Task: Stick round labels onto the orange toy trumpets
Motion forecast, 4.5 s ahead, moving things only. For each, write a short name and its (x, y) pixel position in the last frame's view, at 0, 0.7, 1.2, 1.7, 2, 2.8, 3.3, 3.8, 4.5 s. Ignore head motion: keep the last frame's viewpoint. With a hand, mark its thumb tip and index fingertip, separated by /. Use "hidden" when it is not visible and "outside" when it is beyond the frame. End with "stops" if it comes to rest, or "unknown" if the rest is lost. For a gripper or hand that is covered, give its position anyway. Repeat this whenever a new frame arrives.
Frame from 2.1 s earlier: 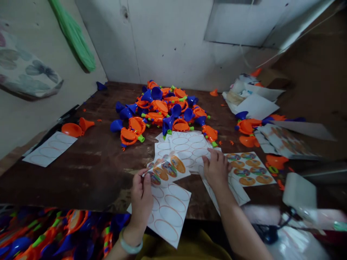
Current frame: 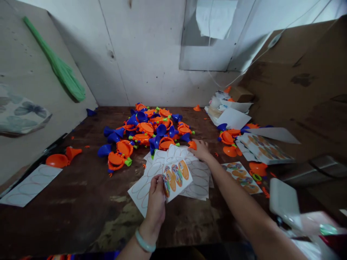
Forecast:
sheet of oval picture stickers: (176, 178) (150, 178) (124, 177) (137, 191) (127, 216) (143, 193) (147, 178) stops
orange toy trumpet with blue bell: (193, 146) (191, 164) (189, 167) stops
orange toy trumpet with blue bell: (115, 160) (115, 160) (115, 160) (115, 160) (115, 160) (115, 160) (112, 157) (108, 173) (131, 195)
oval picture sticker: hidden hidden hidden hidden hidden (142, 183) (133, 238) (144, 194) (134, 196)
oval picture sticker: hidden hidden hidden hidden hidden hidden (114, 221) (159, 150) (152, 154)
left hand: (163, 173)/(162, 176) (131, 186)/(131, 185) (118, 200)/(107, 189) (129, 204)/(138, 206) (120, 198)/(134, 215) (127, 186)/(135, 194) (133, 161)/(127, 152) (112, 163)/(107, 164) (132, 215)/(125, 180)
right hand: (188, 142)/(191, 137) (185, 163)/(184, 150) (150, 182)/(140, 169) (148, 189)/(136, 185) (144, 201)/(121, 206) (153, 191)/(141, 190) (139, 231)/(121, 227) (147, 188)/(164, 156) (134, 196)/(157, 157)

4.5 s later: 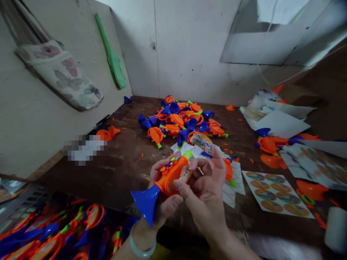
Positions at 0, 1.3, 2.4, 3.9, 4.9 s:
sheet of oval picture stickers: (189, 166) (189, 166) (189, 166) (189, 166) (180, 167)
orange toy trumpet with blue bell: (172, 177) (171, 173) (166, 164) (168, 166) (125, 169)
oval picture sticker: (182, 178) (175, 176) hidden hidden hidden
oval picture sticker: (202, 142) (200, 146) (155, 159) (171, 168) (124, 168)
left hand: (178, 194)/(166, 163) (171, 181)/(163, 159) (168, 178)/(157, 160) (167, 176)/(161, 160) (159, 176)/(141, 158)
right hand: (178, 178)/(211, 146) (185, 168)/(214, 151) (167, 198)/(175, 159) (176, 159)/(175, 159) (192, 154)/(190, 145)

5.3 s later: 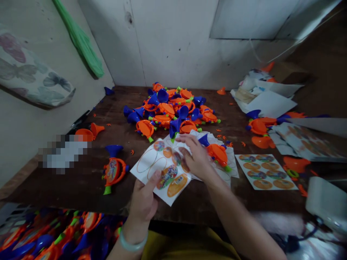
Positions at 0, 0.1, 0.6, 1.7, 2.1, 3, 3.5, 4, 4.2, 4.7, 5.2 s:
sheet of oval picture stickers: (162, 170) (158, 167) (156, 168) (153, 159) (155, 151) stops
orange toy trumpet with blue bell: (145, 128) (145, 128) (145, 128) (145, 128) (145, 127) (152, 179) (149, 179) (149, 176) (149, 176) (154, 176) (153, 176)
oval picture sticker: hidden hidden (167, 176) (156, 202) (155, 199) (163, 169) (160, 175) (158, 175) (157, 178) (159, 174) hidden
oval picture sticker: hidden hidden hidden hidden (131, 208) (182, 125) (186, 130) (187, 136) (186, 132) (209, 110) (118, 192)
left hand: (161, 167)/(154, 155) (159, 165)/(151, 154) (154, 166)/(143, 155) (147, 158)/(149, 154) (147, 138)/(137, 130) (152, 185)/(143, 159) (159, 185)/(144, 159) (153, 176)/(142, 164) (157, 180)/(144, 170) (152, 176)/(142, 158) (163, 180)/(147, 158)
right hand: (180, 147)/(176, 141) (178, 150)/(175, 148) (173, 159)/(170, 159) (167, 198)/(160, 206) (159, 205)/(150, 205) (165, 164)/(188, 135) (166, 170)/(194, 138) (169, 169)/(200, 142) (171, 165)/(203, 139) (176, 151)/(206, 122) (148, 224)/(158, 167)

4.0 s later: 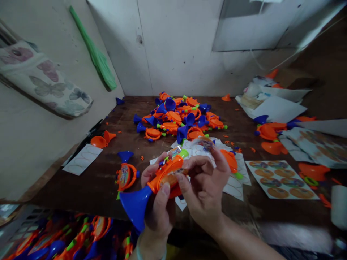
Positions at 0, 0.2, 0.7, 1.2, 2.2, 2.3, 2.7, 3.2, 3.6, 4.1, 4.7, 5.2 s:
sheet of oval picture stickers: (169, 155) (169, 155) (169, 155) (169, 155) (169, 155) (169, 155) (169, 155) (169, 155) (169, 155) (169, 155) (171, 164) (189, 191)
orange toy trumpet with blue bell: (168, 178) (170, 177) (173, 177) (169, 179) (166, 177) (167, 177) (166, 176) (163, 177) (140, 175) (157, 184) (129, 171) (135, 173)
oval picture sticker: (200, 142) (199, 138) (217, 118) (145, 190) (170, 181) (170, 181) (170, 180) (166, 181) (141, 175) (159, 185) (145, 177) (136, 172)
left hand: (167, 180)/(155, 169) (171, 183)/(158, 174) (167, 179)/(157, 163) (175, 185)/(159, 164) (169, 189)/(159, 164) (169, 189)/(159, 164) (168, 184)/(157, 166) (168, 187)/(158, 172) (142, 181)/(129, 167) (152, 192)/(143, 175) (151, 171)/(153, 157) (183, 164)/(182, 154)
right hand: (182, 173)/(211, 147) (184, 169)/(215, 145) (187, 156)/(215, 129) (166, 224)/(177, 169) (174, 174)/(183, 168) (175, 175)/(183, 169) (175, 174)/(181, 168) (171, 165)/(173, 167) (193, 152)/(195, 146) (163, 159)/(185, 131) (180, 154)/(176, 144) (190, 166)/(184, 163)

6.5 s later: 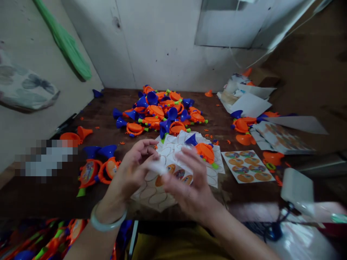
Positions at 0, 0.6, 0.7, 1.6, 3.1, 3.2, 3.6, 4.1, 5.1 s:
sheet of oval picture stickers: (164, 185) (159, 182) (159, 179) (162, 165) (162, 165) (162, 165) hidden hidden hidden
orange toy trumpet with blue bell: (134, 129) (134, 129) (134, 129) (134, 129) (160, 176) (157, 172) (153, 171) stops
oval picture sticker: hidden (165, 164) (167, 159) hidden (162, 131) (182, 139) (148, 174) (150, 172) (152, 176)
oval picture sticker: hidden hidden hidden (199, 142) (188, 119) (208, 112) (188, 125) (191, 127) (181, 129)
left hand: (162, 153)/(157, 143) (163, 156)/(162, 149) (165, 153)/(163, 146) (162, 137)/(163, 133) (138, 182)/(145, 159) (137, 177)/(138, 158) (146, 198)/(137, 159) (150, 182)/(140, 160) (151, 182)/(139, 171)

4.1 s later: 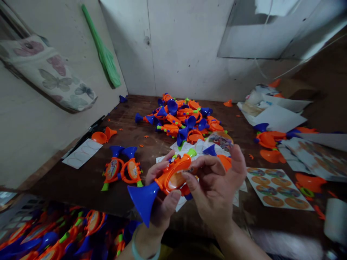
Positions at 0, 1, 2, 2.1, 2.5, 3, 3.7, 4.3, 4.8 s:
orange toy trumpet with blue bell: (175, 178) (175, 180) (163, 173) (161, 172) (168, 176) (169, 175) (169, 172) (168, 178) (115, 167)
oval picture sticker: (221, 140) (212, 141) (143, 178) (165, 189) (176, 181) (174, 179) (172, 177) (170, 179) (140, 173)
left hand: (176, 189)/(167, 165) (175, 189)/(166, 175) (172, 185)/(150, 159) (163, 179)/(148, 156) (173, 192)/(159, 160) (173, 189)/(162, 162) (170, 181)/(163, 163) (166, 188)/(156, 171) (127, 176)/(119, 160)
right hand: (186, 172)/(229, 144) (190, 171)/(238, 158) (157, 223)/(167, 170) (174, 202)/(178, 175) (178, 166)/(184, 163) (180, 168)/(186, 166) (179, 165)/(182, 165) (180, 157)/(194, 143) (184, 165)/(185, 150)

